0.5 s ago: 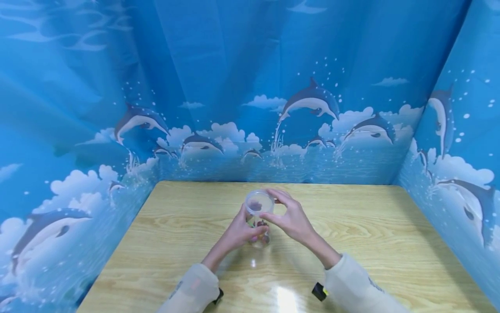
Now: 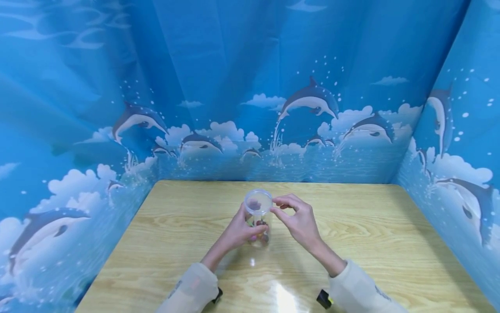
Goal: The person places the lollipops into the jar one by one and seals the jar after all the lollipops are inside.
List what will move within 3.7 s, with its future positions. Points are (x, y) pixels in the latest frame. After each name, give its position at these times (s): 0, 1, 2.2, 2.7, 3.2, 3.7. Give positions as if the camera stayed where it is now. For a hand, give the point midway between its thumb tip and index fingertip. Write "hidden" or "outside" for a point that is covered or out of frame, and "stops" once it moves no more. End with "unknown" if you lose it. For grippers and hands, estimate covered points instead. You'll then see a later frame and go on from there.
right hand: (270, 206) (267, 199) (265, 198) (269, 202) (269, 196) (265, 199)

